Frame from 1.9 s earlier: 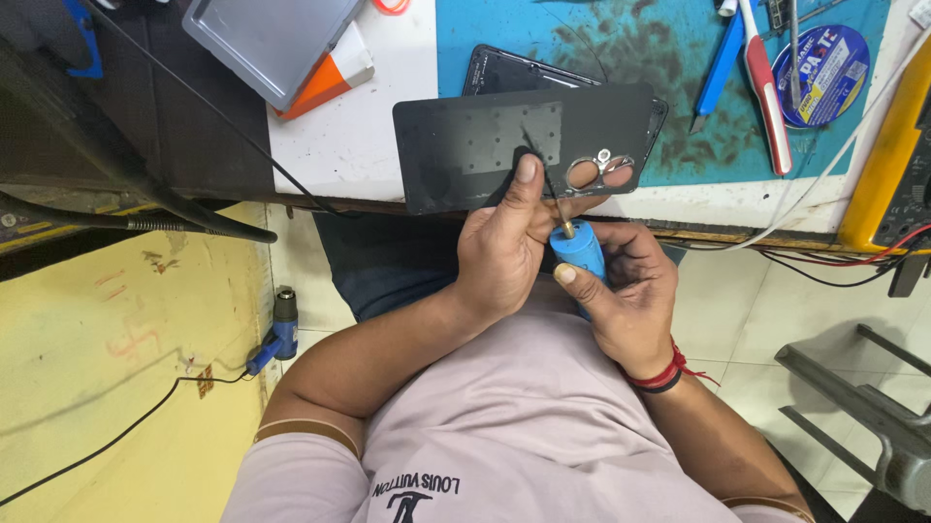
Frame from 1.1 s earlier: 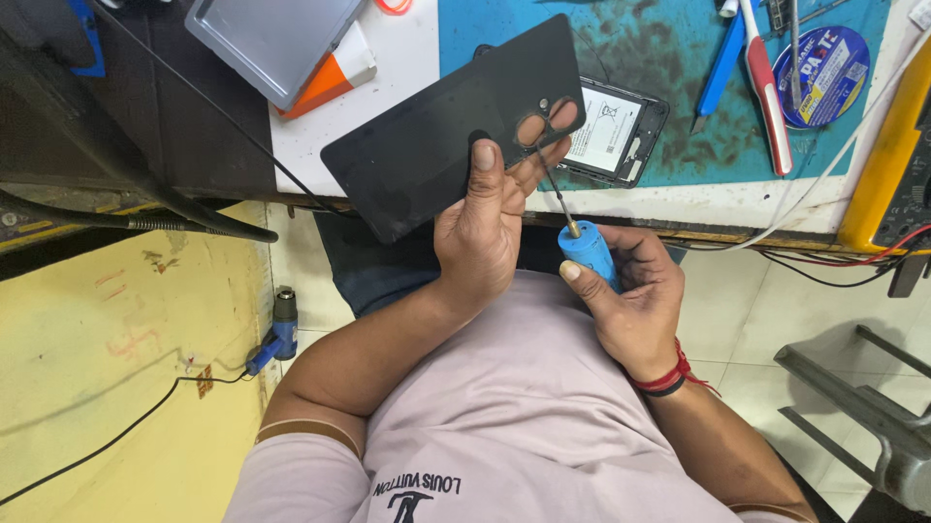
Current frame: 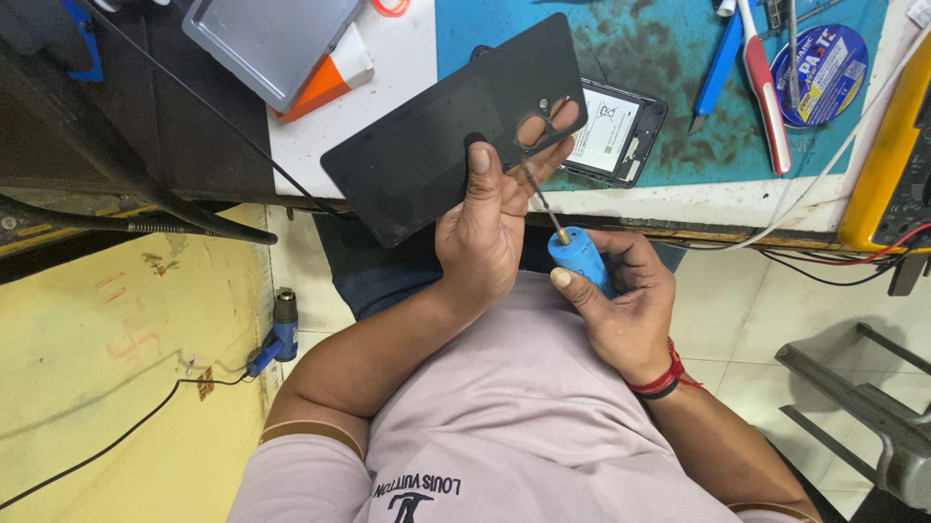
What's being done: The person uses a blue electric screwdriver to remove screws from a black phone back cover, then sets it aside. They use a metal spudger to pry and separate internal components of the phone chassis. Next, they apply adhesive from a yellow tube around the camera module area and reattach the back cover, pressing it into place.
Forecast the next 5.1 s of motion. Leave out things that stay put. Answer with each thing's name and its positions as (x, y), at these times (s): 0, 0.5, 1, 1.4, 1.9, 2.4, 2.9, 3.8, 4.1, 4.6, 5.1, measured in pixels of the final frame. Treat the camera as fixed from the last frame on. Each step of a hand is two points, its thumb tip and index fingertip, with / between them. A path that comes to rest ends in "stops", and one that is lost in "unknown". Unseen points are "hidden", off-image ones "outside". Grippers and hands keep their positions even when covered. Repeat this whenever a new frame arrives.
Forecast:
black phone back cover: (455, 128) (452, 142) (449, 141) (448, 139) (453, 153) (450, 151) (447, 154) (454, 149) (454, 144) (463, 138) (472, 138)
blue electric screwdriver: (580, 263) (581, 266) (589, 260) (588, 261) (593, 263) (591, 266) (601, 270) (586, 268) stops
left hand: (475, 150)/(546, 118) (474, 160)/(532, 116) (476, 161)/(537, 106) (475, 159)/(528, 103) (479, 164)/(528, 113) (473, 165)/(528, 110) (467, 171)/(522, 119) (476, 165)/(535, 123) (475, 163)/(545, 121) (482, 158)/(551, 141) (491, 154)/(563, 134)
right hand: (560, 276)/(581, 241) (557, 277)/(578, 242) (566, 275)/(586, 241) (564, 273)/(588, 239) (570, 271)/(602, 239) (565, 273)/(597, 243) (579, 276)/(612, 247) (561, 276)/(589, 245) (562, 278)/(589, 245) (563, 283)/(584, 244) (562, 281)/(581, 242)

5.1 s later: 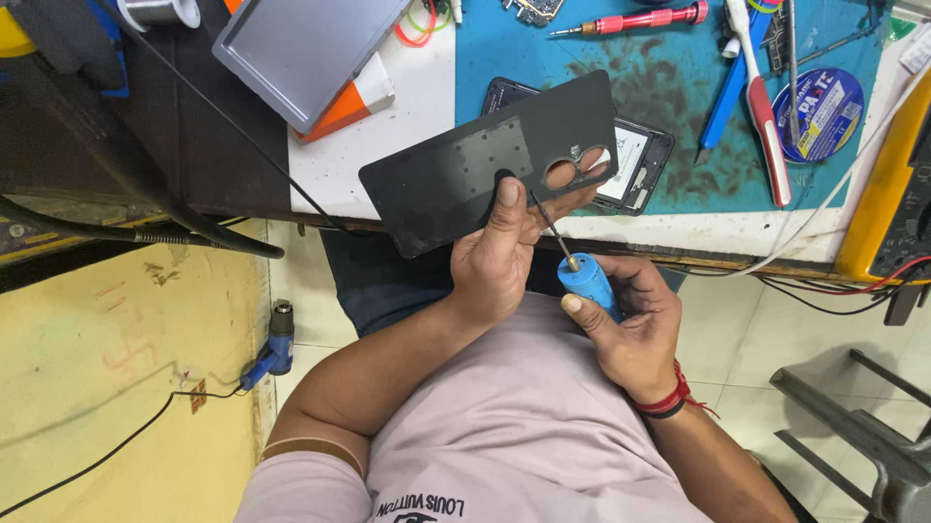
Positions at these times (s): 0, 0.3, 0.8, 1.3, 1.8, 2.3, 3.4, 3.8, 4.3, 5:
black phone back cover: (489, 163) (483, 161) (491, 164) (458, 153) (472, 165) (476, 170) (472, 167) stops
blue electric screwdriver: (588, 288) (585, 288) (582, 288) (607, 279) (608, 276) (608, 276) (603, 277) stops
left hand: (507, 179)/(575, 162) (488, 181)/(564, 172) (493, 187)/(569, 170) (503, 181)/(542, 143) (520, 188)/(553, 159) (526, 190)/(561, 160) (521, 190)/(555, 160) (518, 189)/(556, 158) (519, 187)/(555, 156) (518, 182)/(555, 148)
right hand: (569, 302)/(588, 264) (565, 300)/(587, 263) (555, 302)/(577, 263) (584, 291)/(613, 258) (585, 284)/(615, 255) (584, 285)/(612, 256) (580, 287)/(606, 258) stops

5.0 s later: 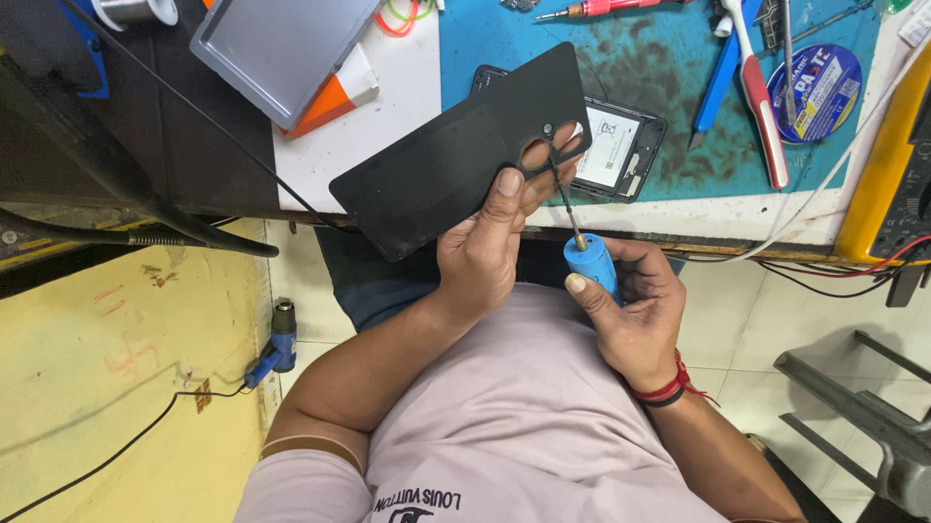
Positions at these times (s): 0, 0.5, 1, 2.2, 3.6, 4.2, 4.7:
black phone back cover: (461, 151) (462, 148) (458, 142) (496, 141) (569, 219) (534, 280) (435, 120)
blue electric screwdriver: (592, 267) (587, 270) (632, 261) (919, 48) stops
left hand: (507, 172)/(545, 136) (504, 169)/(550, 135) (499, 170)/(531, 150) (530, 178)/(543, 191) (493, 170)/(492, 130) (499, 274)/(489, 228) (400, 139)/(462, 119)
right hand: (573, 280)/(596, 249) (567, 285)/(590, 249) (616, 267)/(651, 241) (649, 192)/(634, 192) (634, 259)/(628, 261) (590, 310)/(600, 301) (561, 103)/outside

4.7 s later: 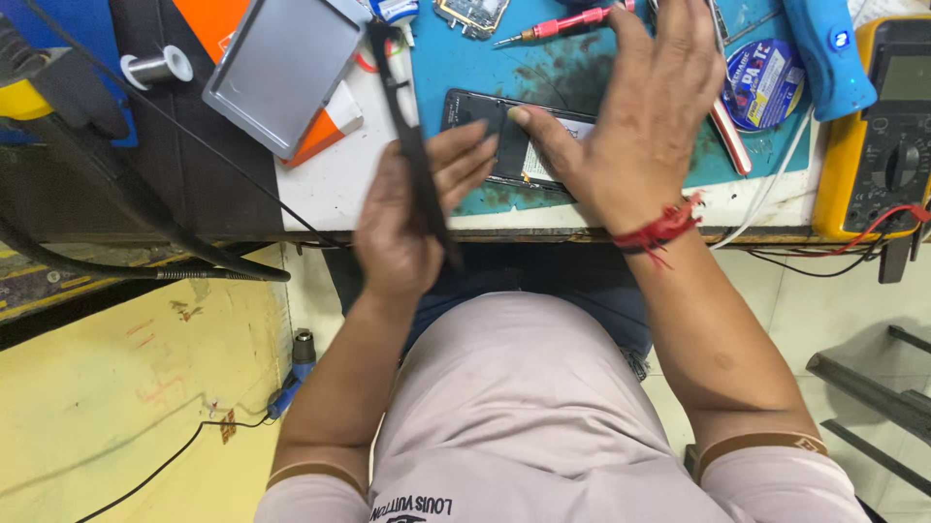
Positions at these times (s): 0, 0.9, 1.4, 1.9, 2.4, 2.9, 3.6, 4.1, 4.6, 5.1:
black phone back cover: (413, 145) (425, 109) (307, 107) stops
metal spudger: (720, 32) (720, 32) (720, 32) (697, 106) (678, 169) (652, 150) (627, 145) (614, 135) (609, 124) (553, 105)
opened phone chassis with battery: (524, 139) (524, 139) (524, 139) (537, 144) (521, 143) (515, 143) (518, 144) (514, 144) (510, 138) (483, 137)
left hand: (383, 163)/(436, 142) (397, 144)/(416, 127) (487, 190)/(431, 87) (567, 201)/(549, 145) (562, 201)/(551, 156) (558, 199)/(549, 157) (555, 198)/(549, 158) (553, 200)/(547, 159) (549, 198)/(542, 159) (548, 203)/(545, 174)
right hand: (527, 121)/(623, 20) (699, 138)/(779, 88) (741, 76)/(752, 38) (786, 51)/(785, 32) (619, 147)/(628, 138) (597, 139)/(611, 134) (581, 134)/(592, 128) (560, 125)/(569, 122) (543, 103)/(555, 93) (502, 104)/(508, 92)

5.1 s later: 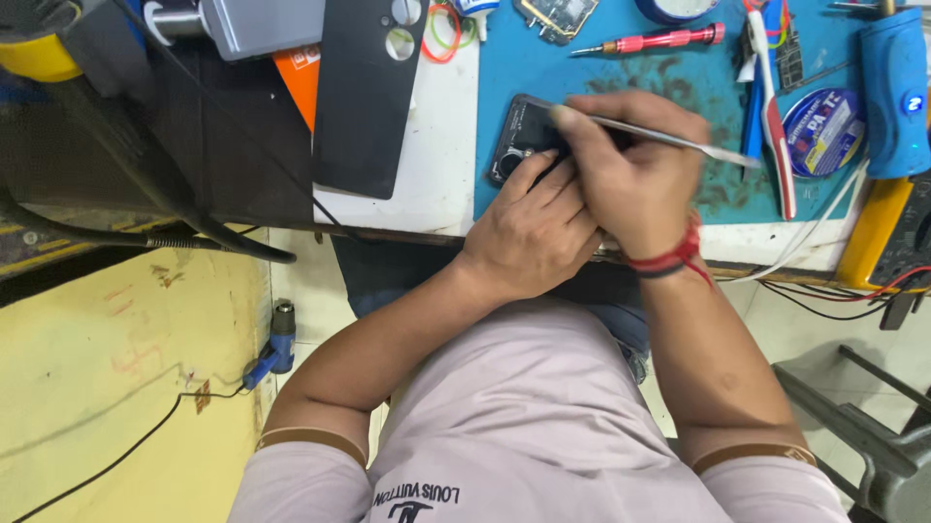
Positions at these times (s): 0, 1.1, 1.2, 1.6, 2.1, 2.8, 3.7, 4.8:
metal spudger: (650, 134) (615, 152) (616, 144) (615, 146) (577, 206) (629, 116) (617, 127) (627, 131)
opened phone chassis with battery: (553, 148) (527, 134) (524, 136) (522, 136) (531, 124) (523, 136) (531, 128) (521, 134)
left hand: (605, 225)/(606, 195) (598, 225)/(601, 197) (600, 220)/(605, 185) (600, 216)/(602, 186) (583, 211)/(578, 172) (611, 217)/(608, 193) (608, 215)/(603, 194) (604, 223)/(601, 197)
right hand: (578, 115)/(586, 104) (550, 135)/(553, 129) (548, 140)/(552, 131) (544, 134)/(545, 121) (541, 200)/(532, 178) (553, 121)/(552, 111) (536, 158)/(542, 150) (540, 142)/(540, 136)

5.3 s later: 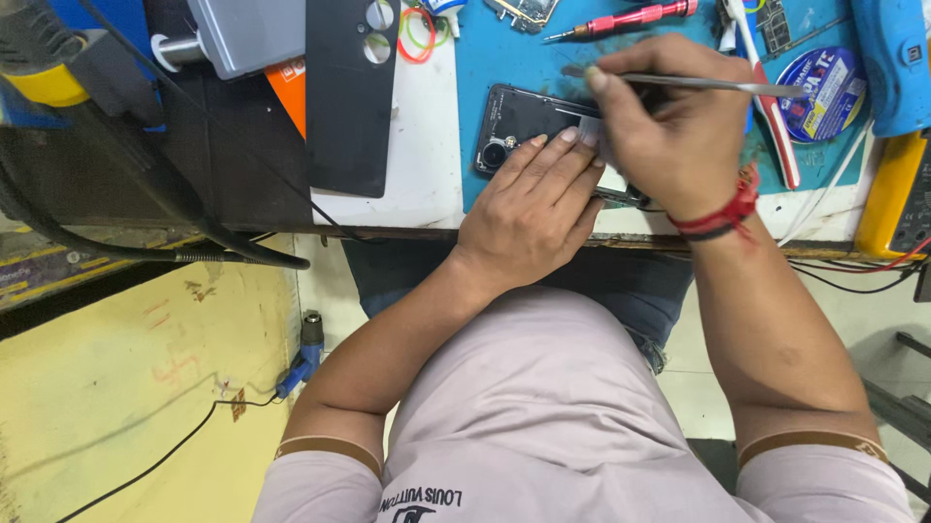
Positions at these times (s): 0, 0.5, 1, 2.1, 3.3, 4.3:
metal spudger: (684, 81) (790, 204) (697, 257) (689, 252) (675, 207) (730, 188)
opened phone chassis with battery: (560, 142) (573, 147) (589, 149) (591, 145) (583, 150) (582, 145)
left hand: (596, 199)/(597, 157) (596, 200)/(596, 157) (601, 206)/(613, 113) (616, 196)/(579, 93) stops
right hand: (607, 75)/(611, 71) (713, 164)/(729, 165) (667, 198)/(682, 207) (665, 194)/(682, 203) (647, 140)/(661, 157) (675, 126)/(692, 133)

